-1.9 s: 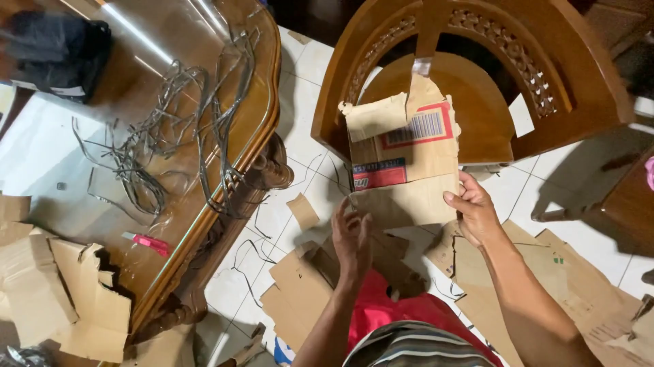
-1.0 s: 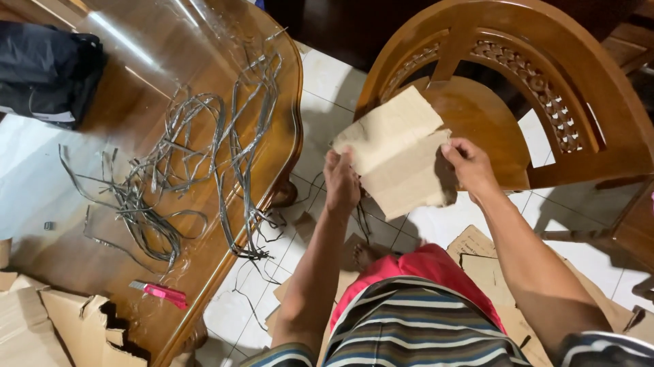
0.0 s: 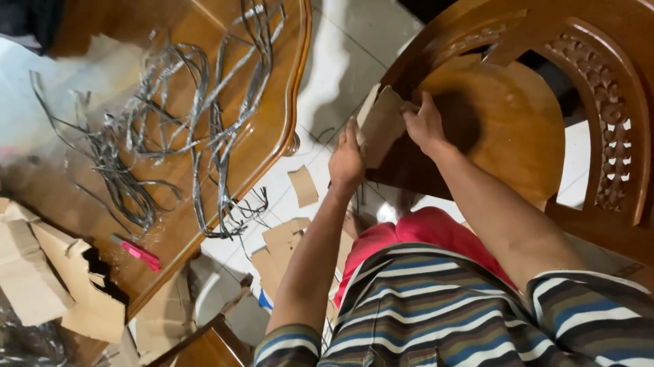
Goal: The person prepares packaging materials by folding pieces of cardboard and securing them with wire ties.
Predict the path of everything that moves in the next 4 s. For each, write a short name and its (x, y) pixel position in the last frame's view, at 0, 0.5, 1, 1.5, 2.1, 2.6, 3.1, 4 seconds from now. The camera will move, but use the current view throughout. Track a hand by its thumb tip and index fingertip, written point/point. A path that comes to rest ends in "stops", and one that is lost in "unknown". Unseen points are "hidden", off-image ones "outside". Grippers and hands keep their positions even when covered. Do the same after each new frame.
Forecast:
small torn cardboard piece with barcode label: (379, 124) (387, 113) (388, 104) (382, 105) (378, 110) (374, 117) (375, 100) (364, 111)
left hand: (365, 147)/(353, 117) (373, 134)/(353, 122) (368, 134)/(358, 132) (376, 127)/(360, 126) (373, 131)/(359, 128) (370, 137)/(355, 132) (383, 121)/(347, 93) (178, 190)/(182, 194)
right hand: (402, 107)/(411, 97) (396, 121)/(401, 123) (359, 108)/(387, 105) (371, 90)/(384, 107) (390, 93)/(376, 111) (406, 93)/(385, 113) (382, 122)/(395, 117) (377, 146)/(391, 132)

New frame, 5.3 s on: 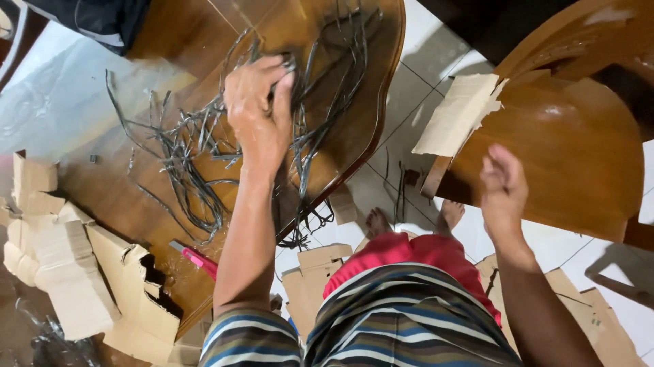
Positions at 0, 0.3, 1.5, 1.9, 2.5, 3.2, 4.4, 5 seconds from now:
small torn cardboard piece with barcode label: (460, 114) (460, 114) (460, 114) (460, 114) (470, 118) (474, 119) (474, 118) (469, 123)
strand of grey plastic twine: (286, 76) (356, 81) (533, 193) (547, 217) (569, 256) (487, 174) (425, 128) (420, 131)
left hand: (286, 75)/(286, 74) (396, 80)/(399, 75) (343, 124)/(341, 113) (456, 158)/(435, 126) (455, 150)/(439, 118) (455, 178)/(460, 176) (466, 110)/(454, 144) (456, 120)/(445, 138)
right hand: (488, 169)/(498, 150) (450, 117)/(484, 17) outside unknown

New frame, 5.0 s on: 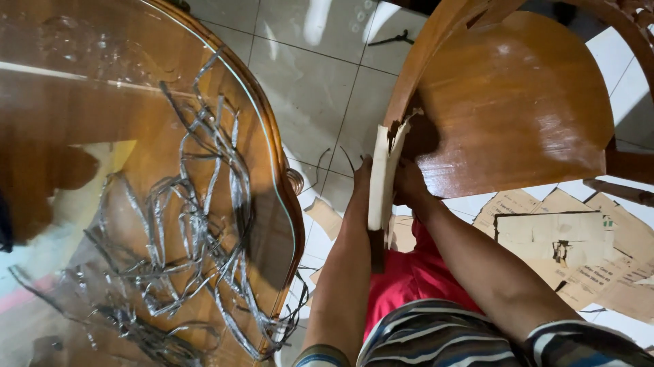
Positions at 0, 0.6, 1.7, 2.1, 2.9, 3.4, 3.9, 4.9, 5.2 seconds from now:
strand of grey plastic twine: (349, 161) (363, 142) (354, 150) (363, 158) (371, 176) (384, 179) (381, 179) (380, 180) (378, 162)
left hand: (375, 153)/(377, 162) (388, 148)/(387, 154) (348, 152)/(358, 152) (350, 169)/(356, 169) (380, 173)/(388, 181) (383, 182)/(386, 169) (370, 172)/(378, 171) (372, 168)/(376, 166) (372, 166)/(370, 165)
right hand: (400, 160)/(399, 151) (399, 151)/(399, 142) (394, 152)/(392, 143) (400, 161)/(400, 148) (375, 164)/(375, 152) (405, 189)/(398, 191) (387, 172)/(381, 166) (388, 177)/(376, 175) (383, 167)/(380, 165)

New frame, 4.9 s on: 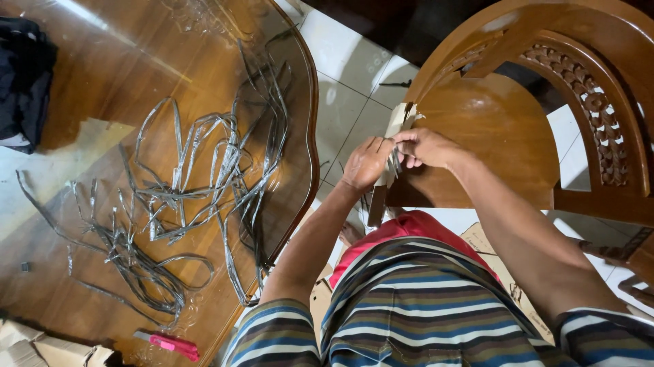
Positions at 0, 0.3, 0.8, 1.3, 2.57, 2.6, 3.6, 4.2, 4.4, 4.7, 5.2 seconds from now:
strand of grey plastic twine: (394, 155) (395, 142) (395, 146) (397, 146) (395, 134) (395, 135) (389, 137) (389, 143) stops
left hand: (388, 147)/(391, 147) (389, 144)/(386, 145) (372, 147)/(369, 152) (373, 125)/(376, 132) (396, 134)/(394, 132) (395, 134)/(393, 133) (387, 138)/(380, 117) (387, 141)/(382, 136) (389, 146)/(386, 143) (389, 144)/(387, 144) (382, 149)/(379, 148)
right hand: (404, 147)/(393, 146) (399, 144)/(396, 144) (430, 150)/(428, 146) (427, 129)/(425, 138) (406, 133)/(404, 127) (407, 134)/(405, 129) (395, 140)/(395, 136) (395, 142)/(396, 141) (395, 141)/(394, 141) (395, 142)/(396, 142) (410, 141)/(415, 145)

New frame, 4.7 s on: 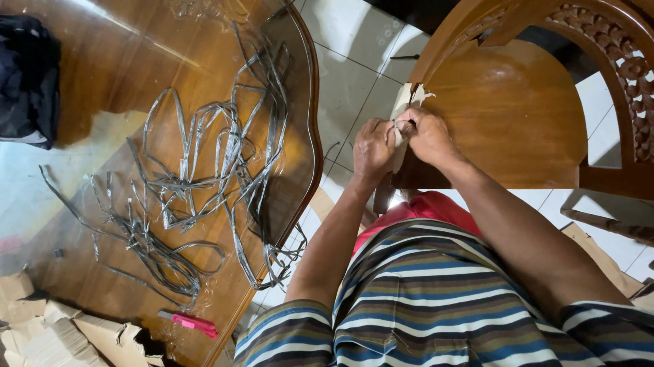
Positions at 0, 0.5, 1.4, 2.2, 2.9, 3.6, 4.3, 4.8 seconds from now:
left hand: (393, 129)/(392, 129) (386, 134)/(382, 134) (357, 262)/(351, 260) (407, 347)/(407, 347) outside (416, 361)/(401, 355) outside (397, 288)/(388, 290)
right hand: (399, 127)/(400, 127) (416, 124)/(422, 128) (484, 248)/(486, 246) (500, 288)/(500, 283) (459, 365)/(472, 344) (451, 297)/(448, 294) (430, 257)/(434, 249) (422, 262)/(424, 249)

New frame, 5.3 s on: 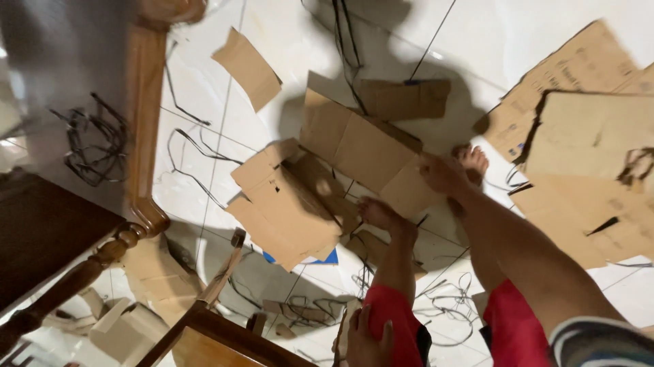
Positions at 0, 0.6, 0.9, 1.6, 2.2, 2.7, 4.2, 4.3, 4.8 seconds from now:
large plain brown cardboard sheet: (366, 148) (512, 248) outside outside hidden hidden hidden hidden hidden
left hand: (388, 324)/(367, 307) (313, 360)/(400, 314) outside unknown
right hand: (420, 168)/(421, 168) (637, 320)/(616, 294) outside outside unknown

